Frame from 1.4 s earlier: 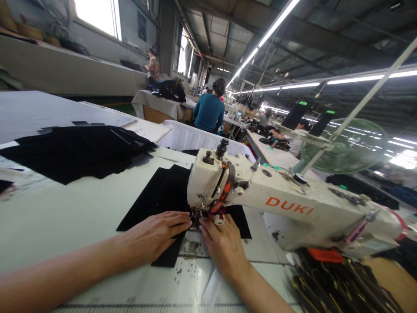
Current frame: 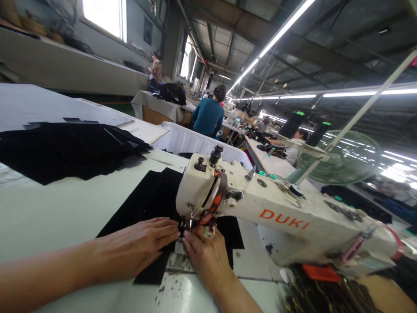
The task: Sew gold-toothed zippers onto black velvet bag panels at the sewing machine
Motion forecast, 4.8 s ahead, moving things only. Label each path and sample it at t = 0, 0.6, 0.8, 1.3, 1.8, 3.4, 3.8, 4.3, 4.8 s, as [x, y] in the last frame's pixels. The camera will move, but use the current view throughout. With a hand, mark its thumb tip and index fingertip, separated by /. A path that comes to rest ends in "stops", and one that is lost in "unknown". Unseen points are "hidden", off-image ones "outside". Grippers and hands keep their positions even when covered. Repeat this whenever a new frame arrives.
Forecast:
black velvet bag panel with attached gold zipper: [163, 211] [165, 204] [166, 205] [165, 206] [114, 215] hidden hidden hidden hidden
left hand: [159, 246]/[183, 239] [165, 239]/[186, 230] [167, 241]/[186, 229] [169, 221]/[186, 205] [139, 232]/[148, 211] unknown
right hand: [185, 237]/[183, 235] [187, 233]/[183, 229] [187, 232]/[183, 228] [193, 230]/[185, 230] [213, 249]/[208, 237] unknown

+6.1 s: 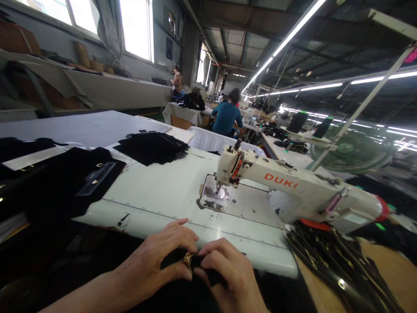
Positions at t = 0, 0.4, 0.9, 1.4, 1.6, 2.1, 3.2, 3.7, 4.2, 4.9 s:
black velvet bag panel with attached gold zipper: [182, 291] [185, 291] [189, 293] [210, 277] [211, 274] [211, 281] [212, 293] [206, 284] [199, 286] [179, 287]
left hand: [192, 269]/[192, 258] [189, 262]/[183, 262] [198, 275]/[199, 249] [203, 255]/[203, 247] [206, 253]/[202, 255] [207, 258]/[202, 263] [210, 271]/[211, 261] [190, 260]/[187, 257] [188, 260]/[182, 262] [178, 259]/[172, 238]
right hand: [204, 266]/[205, 276] [202, 269]/[206, 277] [204, 265]/[210, 273] [226, 249]/[230, 256] [227, 247]/[233, 255] [220, 256]/[219, 241] [219, 265]/[215, 266] unknown

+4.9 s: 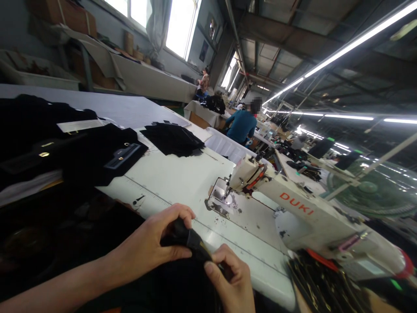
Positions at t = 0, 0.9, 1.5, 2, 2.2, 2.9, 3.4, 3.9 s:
black velvet bag panel with attached gold zipper: [186, 280] [187, 280] [191, 268] [190, 265] [191, 262] [203, 274] [203, 277] [198, 279]
left hand: [190, 252]/[186, 231] [195, 246]/[189, 250] [197, 241]/[198, 244] [191, 237]/[196, 243] [191, 239]/[196, 222] [202, 242]/[206, 247] [196, 248]/[202, 250] [191, 250]/[200, 257]
right hand: [206, 263]/[208, 273] [208, 263]/[207, 274] [214, 253]/[209, 266] unknown

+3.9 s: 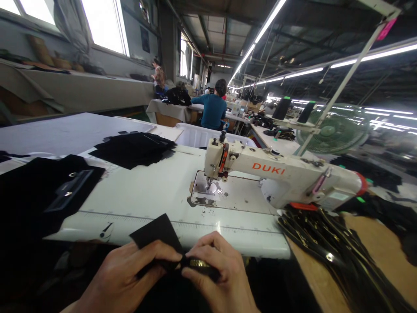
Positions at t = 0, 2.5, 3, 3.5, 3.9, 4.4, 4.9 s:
black velvet bag panel with attached gold zipper: [176, 287] [167, 279] [166, 274] [167, 275] [173, 292] [176, 297] [178, 304]
right hand: [184, 273]/[182, 262] [192, 261]/[186, 270] [190, 263]/[187, 270] [190, 266]/[187, 272] [186, 273]/[184, 275] [182, 281]/[183, 267] [181, 287]/[185, 276]

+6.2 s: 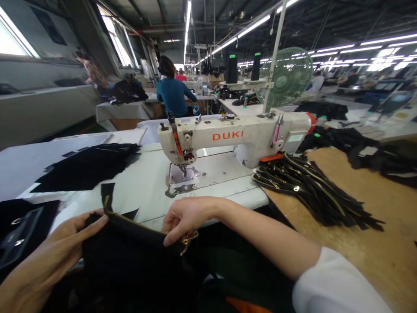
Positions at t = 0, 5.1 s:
right hand: [163, 256]/[177, 241] [198, 187]/[187, 183]

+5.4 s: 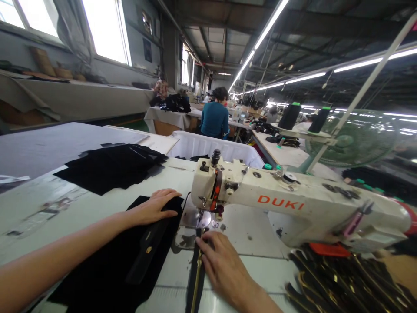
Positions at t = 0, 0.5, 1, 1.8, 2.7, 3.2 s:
black velvet bag panel with leather strip and white label: [124, 256] [156, 262] [158, 275] [160, 267] [161, 262] [160, 257]
gold-toothed black zipper: [196, 276] [198, 269] [198, 275] [200, 275] [197, 270] [198, 266]
left hand: [175, 211]/[179, 199] [184, 246]/[194, 233] [187, 246]/[196, 228] [187, 256]/[201, 235] stops

